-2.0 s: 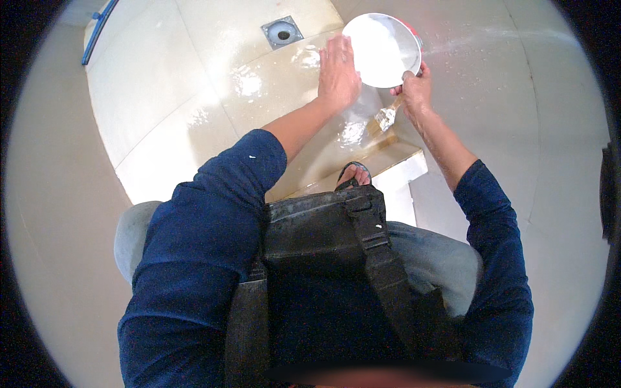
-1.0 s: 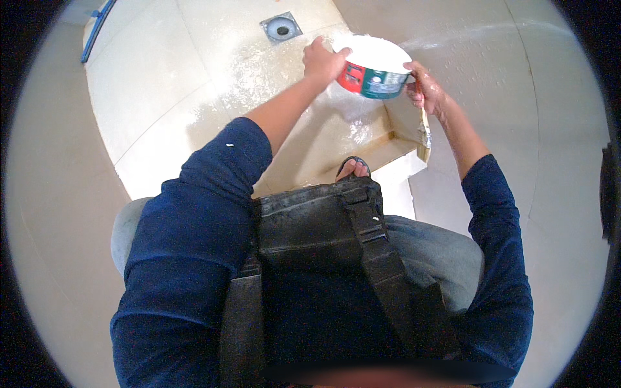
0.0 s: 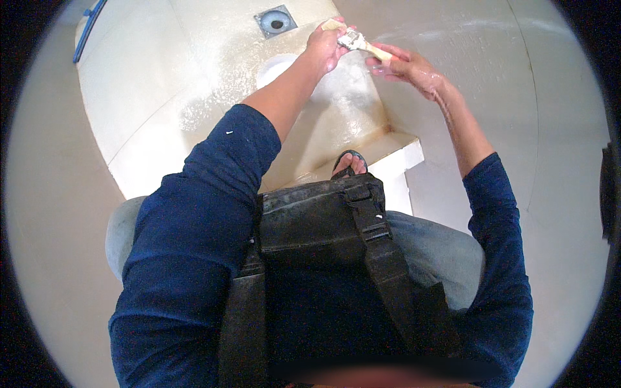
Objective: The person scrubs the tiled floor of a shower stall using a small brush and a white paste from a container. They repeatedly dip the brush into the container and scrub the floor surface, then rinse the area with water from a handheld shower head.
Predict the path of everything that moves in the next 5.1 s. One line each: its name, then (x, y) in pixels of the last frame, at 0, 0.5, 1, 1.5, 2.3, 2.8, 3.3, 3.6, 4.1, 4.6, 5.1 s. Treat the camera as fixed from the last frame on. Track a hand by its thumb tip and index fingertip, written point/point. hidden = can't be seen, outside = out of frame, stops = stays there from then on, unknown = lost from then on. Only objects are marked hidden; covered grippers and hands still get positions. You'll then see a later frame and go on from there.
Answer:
white plastic tub with red and green label: (278, 76) (278, 76) (273, 74) (296, 63) (356, 49) (334, 46) (349, 46) (366, 52) (377, 37) (362, 33) (382, 28)
paintbrush with orange-tipped handle: (357, 42) (388, 65) (396, 63) (370, 40) (425, 91) (402, 77) (415, 90) (401, 67) (385, 50) (377, 45) (365, 39)
left hand: (345, 26)/(344, 21) (372, 57)/(360, 36) (273, 111)/(275, 102) (296, 82)/(294, 80) (316, 61)/(303, 56) (277, 41)/(298, 52) (330, 52)/(330, 56) (344, 66)/(343, 55) (344, 60)/(345, 38) (328, 50)/(331, 24) (344, 48)/(343, 22)
right hand: (382, 60)/(373, 52) (376, 47)/(376, 49) (374, 27)/(371, 25) (361, 44)/(363, 39) (380, 76)/(386, 69) (371, 43)/(372, 57) (370, 81)/(373, 75) (377, 43)/(375, 47) (370, 47)/(362, 46) (361, 39)/(355, 39) (354, 9)/(355, 14)

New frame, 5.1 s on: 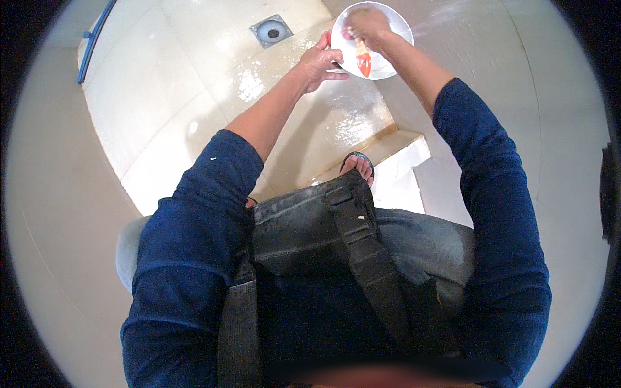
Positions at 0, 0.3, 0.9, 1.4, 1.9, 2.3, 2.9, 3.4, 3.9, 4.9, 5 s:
white plastic tub with red and green label: (373, 41) (365, 54) (339, 47) (345, 54) (372, 49) (349, 36) (365, 37) (366, 40) (331, 50) (366, 48) (367, 49)
paintbrush with orange-tipped handle: (360, 48) (396, 61) (408, 74) (401, 82) (413, 113) (419, 75) (380, 89) (389, 92) (380, 102) (395, 80) (398, 79)
left hand: (342, 60)/(338, 35) (330, 57)/(325, 29) (314, 51)/(312, 53) (384, 63)/(364, 38) (386, 55)/(371, 31) (328, 54)/(324, 40) (355, 82)/(365, 61) (363, 81)/(364, 65) (366, 48)/(353, 33) (344, 84)/(340, 66) (347, 90)/(345, 70)
right hand: (348, 22)/(349, 26) (365, 67)/(362, 59) (368, 83)/(363, 65) (381, 43)/(377, 54) (379, 80)/(380, 78) (396, 56)/(395, 47) (386, 62)/(384, 57) (390, 61)/(394, 51) (356, 71)/(353, 78) (386, 47)/(389, 57) (386, 46)/(391, 56)

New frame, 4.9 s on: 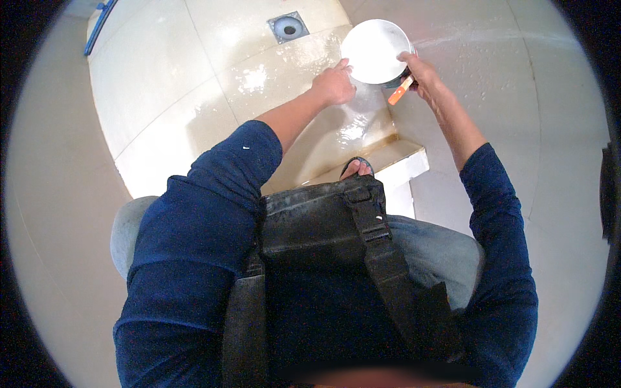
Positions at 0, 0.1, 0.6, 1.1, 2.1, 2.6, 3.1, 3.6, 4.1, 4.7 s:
white plastic tub with red and green label: (377, 53) (378, 54) (375, 68) (379, 38) (311, 72) (325, 82) (347, 71) (369, 73) (379, 60) (422, 34)
paintbrush with orange-tipped handle: (403, 88) (406, 88) (415, 96) (403, 99) (399, 81) (403, 83) (409, 90) (411, 118) (405, 120) (429, 119)
left hand: (351, 88)/(349, 69) (353, 94)/(354, 74) (369, 44)/(360, 54) (385, 69)/(389, 27) (309, 74)/(287, 73) (313, 82)/(305, 78) (321, 78)/(324, 73) (341, 69)/(342, 71) outside (254, 342)/(234, 314)
right hand: (398, 54)/(399, 65) (398, 53)/(402, 64) (396, 71)/(386, 92) (382, 69)/(384, 69) (385, 61)/(381, 57) (388, 48)/(388, 47) (386, 61)/(387, 58) (391, 84)/(389, 91) (400, 82)/(397, 86) (443, 70)/(437, 74)

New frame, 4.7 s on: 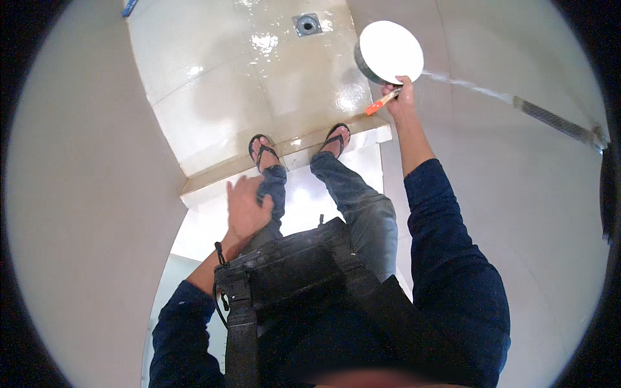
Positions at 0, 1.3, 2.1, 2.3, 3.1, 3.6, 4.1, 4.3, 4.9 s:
white plastic tub with red and green label: (389, 53) (367, 44) (387, 62) (394, 70) (389, 62) (398, 63) (395, 63) (394, 65) (390, 56)
paintbrush with orange-tipped handle: (384, 100) hidden (387, 128) (387, 127) (386, 130) (389, 133) (385, 134) (387, 134) (388, 142)
right hand: (397, 75)/(394, 76) (390, 85)/(391, 80) (404, 94)/(404, 85) (402, 94)/(403, 84) (405, 95)/(406, 86) (406, 96)/(405, 88) (402, 94)/(403, 88) (404, 95)/(404, 88) (422, 91)/(408, 78)

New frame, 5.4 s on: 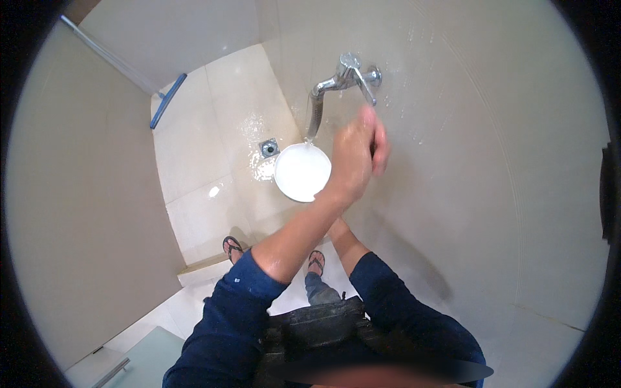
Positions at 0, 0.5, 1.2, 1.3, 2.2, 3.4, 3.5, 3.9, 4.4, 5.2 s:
white plastic tub with red and green label: (303, 173) (307, 177) (310, 177) (305, 178) (318, 177) (269, 199) (244, 209) (183, 219) (183, 215) (317, 144)
paintbrush with orange-tipped handle: hidden hidden (316, 225) (313, 225) (318, 221) (294, 237) (273, 242) (200, 207) (178, 178) (333, 169)
left hand: (366, 112)/(375, 136) (496, 88)/(461, 21) (310, 45)/(316, 46) outside/(354, 9) (321, 99)/(335, 108) (292, 268)/(290, 265) (285, 273)/(284, 268) (267, 255)/(264, 247) (258, 249)/(255, 243) (286, 258)/(284, 251)
right hand: (320, 180)/(311, 183) (323, 198)/(322, 202) (321, 197)/(324, 192) (319, 198)/(322, 192) (324, 196)/(326, 191) (286, 214)/(285, 210) (260, 220)/(260, 216) (182, 204)/(176, 199) (175, 200)/(168, 205) (327, 155)/(330, 155)

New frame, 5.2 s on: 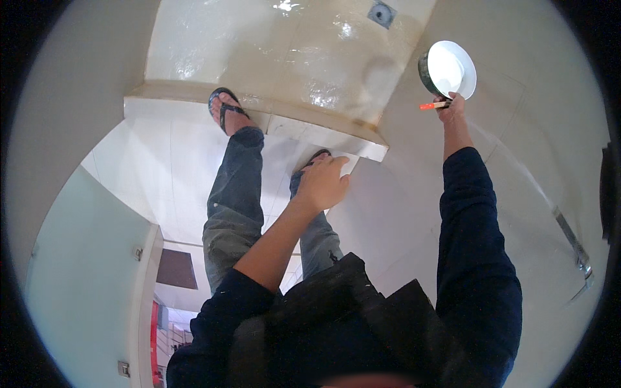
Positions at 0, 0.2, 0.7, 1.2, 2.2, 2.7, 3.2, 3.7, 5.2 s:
white plastic tub with red and green label: (448, 71) (455, 77) (441, 98) (448, 92) (441, 96) (349, 103) (309, 100) (374, 94) (400, 101)
paintbrush with orange-tipped handle: (436, 105) (439, 105) (424, 131) (427, 117) (416, 115) (333, 142) (315, 127) (348, 119) (392, 141)
left hand: (345, 176)/(343, 159) (346, 181)/(346, 165) (351, 182)/(347, 172) (350, 180)/(347, 171) (351, 183)/(349, 168) (339, 175)/(337, 166) (327, 153)/(325, 135) (338, 166)/(336, 147) (336, 167)/(334, 152)
right hand: (449, 92)/(444, 90) (454, 99)/(448, 97) (437, 122)/(432, 115) (440, 114)/(435, 107) (431, 113)/(427, 104) (351, 124)/(338, 117) (313, 116)/(301, 114) (374, 116)/(363, 110) (409, 111)/(431, 103)

